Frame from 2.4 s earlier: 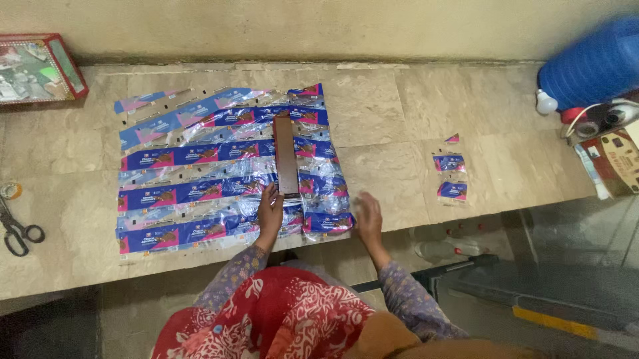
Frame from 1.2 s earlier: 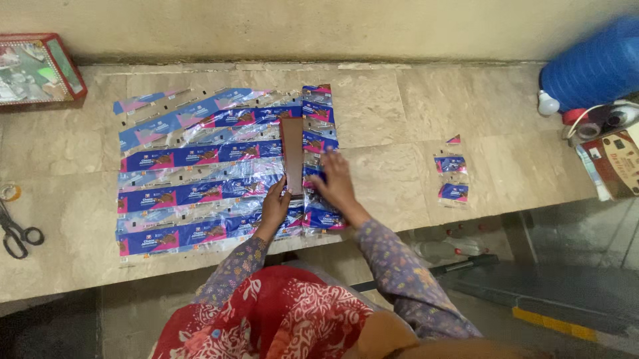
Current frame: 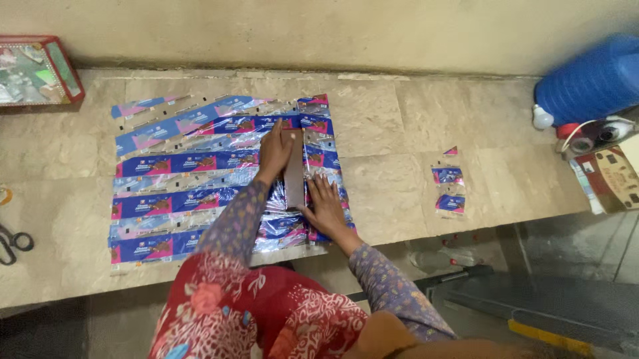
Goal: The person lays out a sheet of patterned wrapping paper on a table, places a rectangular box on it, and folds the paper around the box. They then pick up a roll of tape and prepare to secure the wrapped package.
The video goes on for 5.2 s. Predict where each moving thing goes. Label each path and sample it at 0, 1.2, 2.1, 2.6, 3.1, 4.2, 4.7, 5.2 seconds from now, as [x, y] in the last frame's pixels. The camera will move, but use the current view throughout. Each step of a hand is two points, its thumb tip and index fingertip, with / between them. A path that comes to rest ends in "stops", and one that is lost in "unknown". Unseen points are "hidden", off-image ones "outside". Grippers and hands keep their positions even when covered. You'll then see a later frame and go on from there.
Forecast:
left hand: [292, 137]/[279, 116] [285, 121]/[287, 116] [289, 196]/[281, 183] [302, 225]/[300, 224] [297, 227]/[293, 220] [297, 186]/[295, 174] [305, 145]/[308, 126] [294, 143]/[292, 124]
right hand: [299, 206]/[310, 178] [296, 211]/[305, 182] [336, 204]/[344, 183] [312, 200]/[320, 174] [303, 207]/[308, 179] [290, 193]/[295, 165] [286, 193]/[295, 165] unknown

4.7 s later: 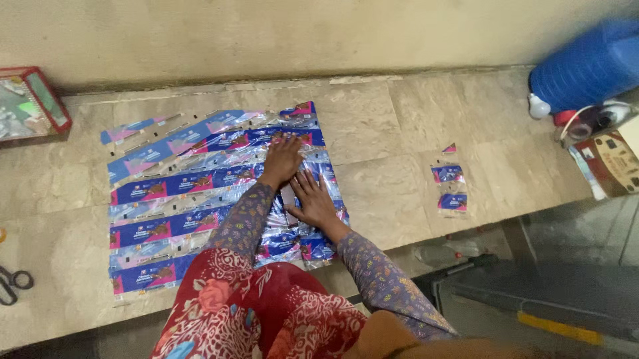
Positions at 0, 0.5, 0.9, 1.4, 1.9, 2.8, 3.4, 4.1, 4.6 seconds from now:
left hand: [301, 156]/[303, 136] [289, 154]/[286, 134] [309, 159]/[306, 132] [312, 166]/[306, 141] [300, 165]/[294, 138] [297, 162]/[293, 138] [292, 157]/[283, 133] [294, 185]/[291, 162] [293, 188]/[291, 164]

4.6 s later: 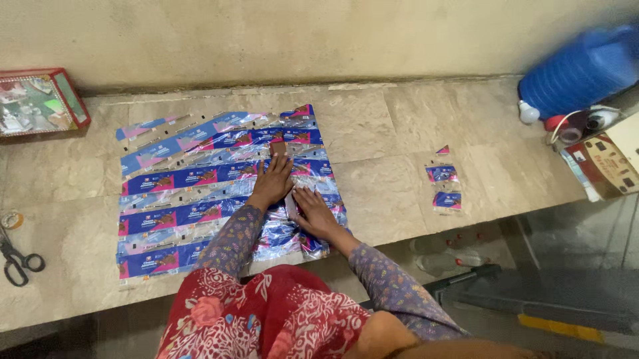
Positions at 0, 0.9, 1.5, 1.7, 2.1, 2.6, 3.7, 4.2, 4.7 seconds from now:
left hand: [293, 182]/[291, 160] [296, 194]/[295, 170] [288, 206]/[276, 184] [299, 218]/[280, 191] [296, 215]/[281, 188] [294, 213]/[280, 188] [290, 196]/[277, 176] [283, 205]/[278, 183] [288, 207]/[281, 184]
right hand: [291, 216]/[295, 191] [289, 235]/[290, 210] [333, 209]/[332, 198] [333, 196]/[336, 181] [295, 217]/[299, 194] [298, 220]/[301, 194] [295, 218]/[299, 192] stops

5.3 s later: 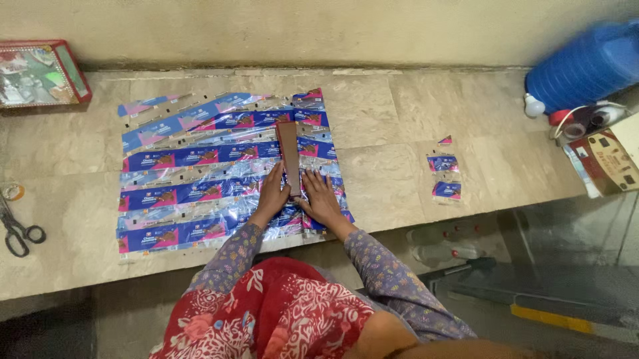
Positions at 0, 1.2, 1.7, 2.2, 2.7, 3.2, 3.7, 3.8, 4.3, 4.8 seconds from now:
left hand: [288, 185]/[281, 162] [307, 161]/[303, 137] [281, 164]/[268, 140] [218, 224]/[201, 208] [229, 234]/[216, 219] [219, 236]/[210, 221] [167, 224]/[155, 208] [153, 222]/[141, 206] [43, 204]/[27, 194] [2, 193]/outside
right hand: [296, 200]/[303, 173] [293, 203]/[302, 174] [293, 204]/[302, 176] [288, 198]/[285, 182] [428, 341]/[467, 339] outside/[384, 344] outside outside outside [101, 278]/[56, 209]

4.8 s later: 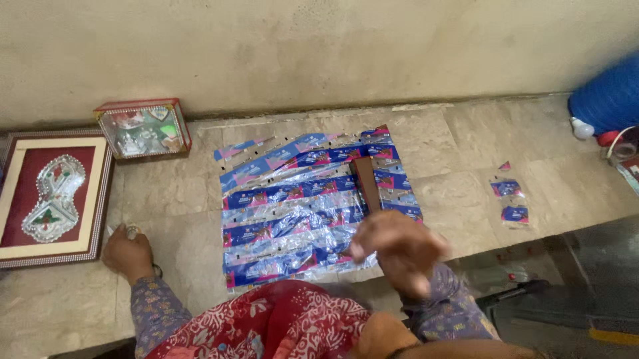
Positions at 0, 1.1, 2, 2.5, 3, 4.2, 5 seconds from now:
small yellow tape roll: [132, 231] hidden [249, 135] [302, 152] [318, 158] [321, 161] [327, 169]
left hand: [136, 235]/[125, 226] [145, 216]/[150, 210] [251, 142]/[244, 127] [306, 164]/[273, 133] [311, 172]/[298, 149] [316, 179]/[311, 163] [324, 180]/[320, 167]
right hand: [425, 290]/[442, 235] [304, 197]/[299, 189] [327, 274]/[307, 279] [319, 163]/[313, 157] [328, 159]/[323, 152] [319, 169]/[320, 152] [334, 169]/[325, 159]

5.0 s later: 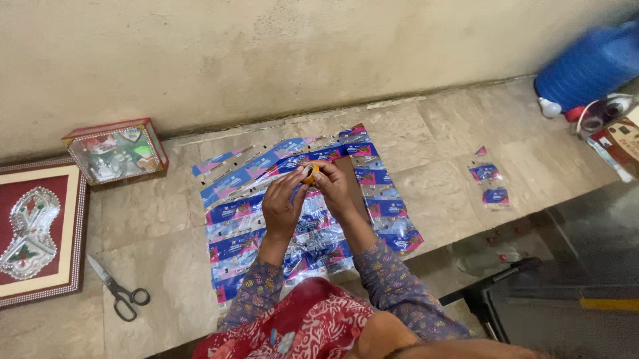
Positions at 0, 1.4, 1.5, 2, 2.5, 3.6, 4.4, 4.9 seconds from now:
right hand: [318, 173]/[307, 164] [307, 183]/[309, 160] [306, 184]/[307, 161] [311, 177]/[307, 163] [319, 171]/[308, 165] [311, 178]/[305, 166] [312, 176]/[307, 167] [303, 185]/[304, 167]

